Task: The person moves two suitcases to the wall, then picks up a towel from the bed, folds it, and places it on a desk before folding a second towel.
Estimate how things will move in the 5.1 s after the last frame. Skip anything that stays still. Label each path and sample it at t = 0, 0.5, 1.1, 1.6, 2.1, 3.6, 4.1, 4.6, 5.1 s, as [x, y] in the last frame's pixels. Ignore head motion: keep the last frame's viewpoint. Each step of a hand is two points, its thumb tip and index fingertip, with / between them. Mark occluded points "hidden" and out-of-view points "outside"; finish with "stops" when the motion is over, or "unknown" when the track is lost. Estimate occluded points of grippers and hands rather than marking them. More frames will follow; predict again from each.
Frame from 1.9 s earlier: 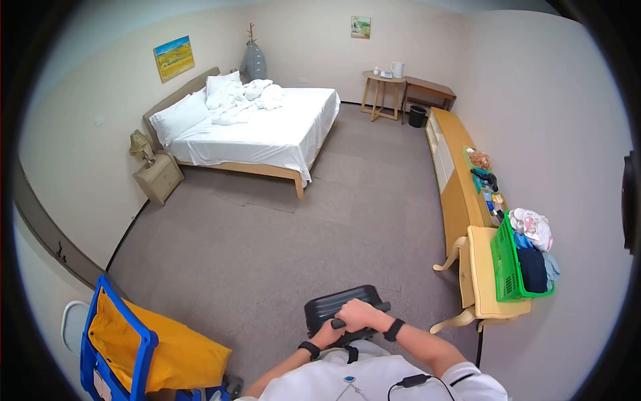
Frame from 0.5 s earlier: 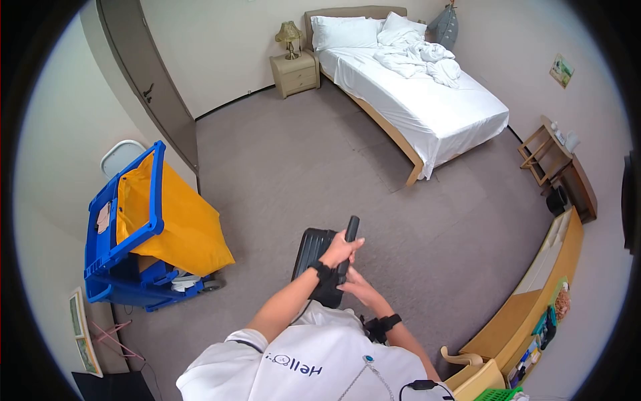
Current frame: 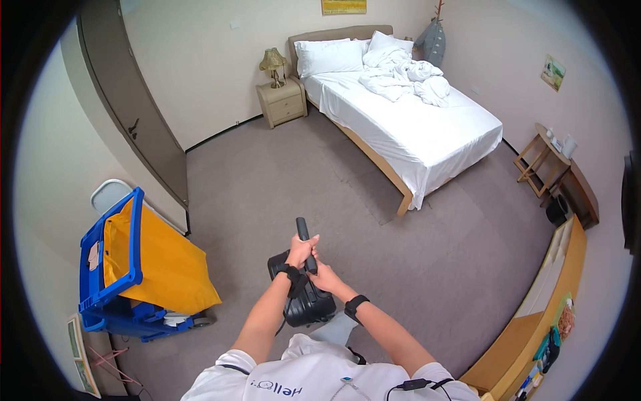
black suitcase: [303, 293] [305, 238] [319, 172] [316, 142] [302, 119] [249, 91] [239, 88] [232, 84] [233, 83]
left hand: [318, 236]/[309, 238] [328, 182]/[320, 184] [322, 122]/[318, 124] [317, 98]/[313, 100] [299, 82]/[297, 84] [239, 69]/[237, 71] [230, 69]/[229, 71] [229, 65]/[228, 67] [226, 66]/[227, 66]
right hand: [309, 272]/[310, 261] [318, 220]/[317, 211] [320, 149]/[319, 142] [319, 118]/[316, 115] [304, 96]/[302, 96] [244, 77]/[241, 76] [235, 75]/[232, 74] [234, 70]/[232, 70] [233, 68]/[233, 68]

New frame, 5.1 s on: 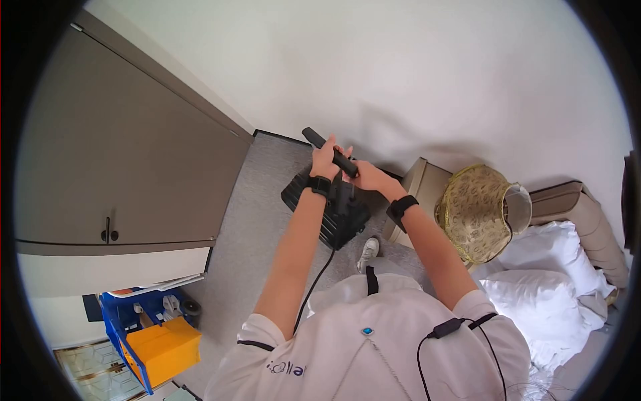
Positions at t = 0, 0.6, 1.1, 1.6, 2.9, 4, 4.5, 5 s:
black suitcase: [329, 208] [325, 206] [340, 193] [364, 178] [373, 178] stops
left hand: [334, 137]/[333, 143] [322, 165]/[311, 147] [345, 139]/[328, 125] [375, 128]/[357, 115] [298, 223]/[303, 221] [287, 400]/[293, 398] outside unknown
right hand: [348, 179]/[349, 175] [343, 176]/[342, 172] [360, 143]/[359, 138] [388, 138]/[398, 126] [271, 303]/[274, 302] [231, 384]/[233, 382] [217, 396]/[218, 393] outside

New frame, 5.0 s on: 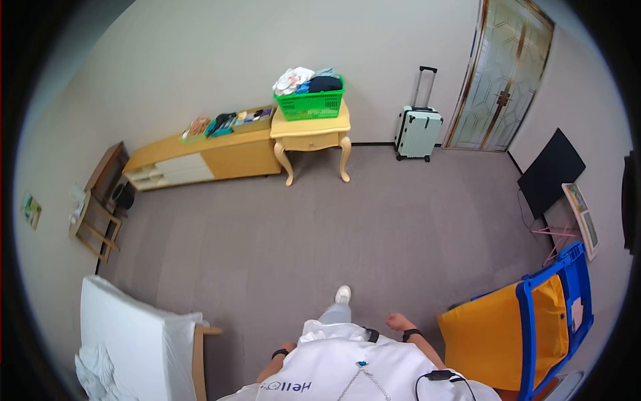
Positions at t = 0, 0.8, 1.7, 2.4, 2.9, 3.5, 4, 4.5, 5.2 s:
mint green suitcase: [418, 133] [418, 133] [418, 133] [419, 133] [414, 140] [389, 147] [372, 162] [360, 189] [313, 214]
right hand: [385, 321]/[386, 322] [402, 194]/[400, 198] [425, 64]/[426, 72] [424, 68]/[423, 69] [410, 70]/[411, 72] [392, 80]/[393, 82] [397, 98]/[397, 101] [391, 117]/[389, 116] [306, 143]/[302, 144]

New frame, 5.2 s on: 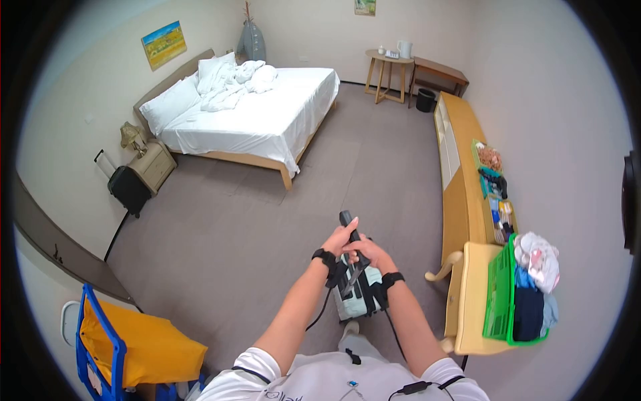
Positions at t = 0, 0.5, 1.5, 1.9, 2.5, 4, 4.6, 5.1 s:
mint green suitcase: [359, 288] [365, 218] [364, 125] [361, 108] [358, 84] [361, 60] [352, 56] [340, 53]
left hand: [356, 219]/[359, 237] [362, 146]/[366, 162] [361, 81]/[363, 91] [360, 71]/[362, 80] [360, 59]/[361, 66] [358, 43]/[359, 48] [347, 39]/[348, 43] [337, 36]/[338, 40]
right hand: [345, 248]/[350, 245] [356, 166]/[358, 165] [358, 90]/[359, 90] [357, 75]/[358, 77] [357, 62]/[358, 62] [358, 45]/[359, 45] [348, 41]/[349, 41] [338, 38]/[339, 38]

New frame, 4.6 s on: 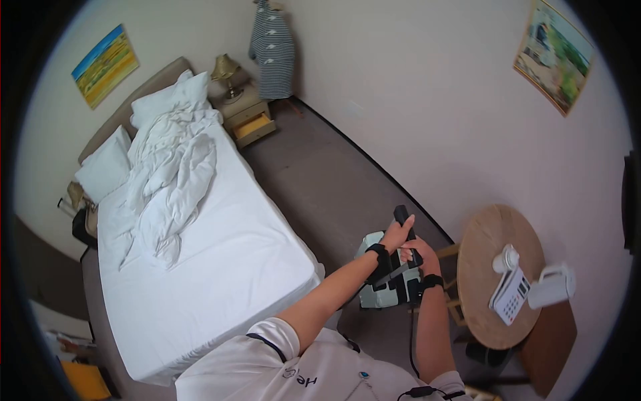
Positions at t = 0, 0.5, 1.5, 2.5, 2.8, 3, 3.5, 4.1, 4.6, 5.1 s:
mint green suitcase: [389, 276] [383, 188] [358, 109] [312, 78] [302, 79] [297, 73] [286, 59] [277, 56] [281, 63] [282, 64]
left hand: [412, 216]/[408, 231] [404, 144]/[401, 161] [355, 87]/[361, 98] [313, 64]/[318, 75] [307, 62]/[309, 65] [304, 57]/[304, 61] [302, 46]/[301, 49] [283, 47]/[286, 52] [266, 65]/[268, 69] [248, 104]/[247, 108]
right hand: [403, 243]/[407, 245] [398, 163]/[403, 166] [361, 94]/[361, 96] [324, 64]/[327, 63] [327, 59]/[327, 60] [324, 56]/[324, 58] [318, 48]/[316, 50] [304, 44]/[305, 46] [310, 42]/[311, 44] [307, 42]/[310, 44]

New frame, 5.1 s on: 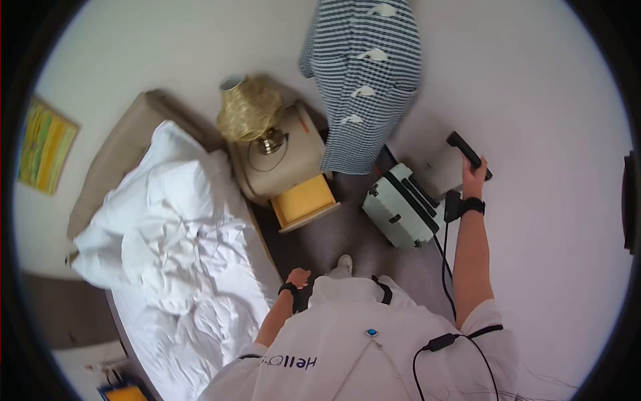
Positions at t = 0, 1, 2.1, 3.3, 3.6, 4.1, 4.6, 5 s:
mint green suitcase: [403, 208] [400, 243] hidden hidden hidden hidden hidden hidden
white towel: hidden [156, 277] [134, 276] [161, 348] [185, 352] [191, 349] [202, 353] [201, 354]
white towel: hidden [112, 295] [112, 295] [112, 295] [112, 295] [112, 295] [116, 304] [135, 306]
left hand: [310, 271]/[308, 277] [326, 354]/[326, 355] [254, 342]/[257, 347] outside [205, 379]/[207, 382] [209, 366]/[211, 371] [220, 370]/[223, 375] [208, 368]/[214, 374]
right hand: [475, 157]/[476, 156] [381, 283]/[379, 281] [152, 261]/[137, 248] [146, 288]/[143, 285] [201, 344]/[201, 350] [164, 271]/[143, 259] [166, 287]/[163, 280] [185, 268]/[182, 267]

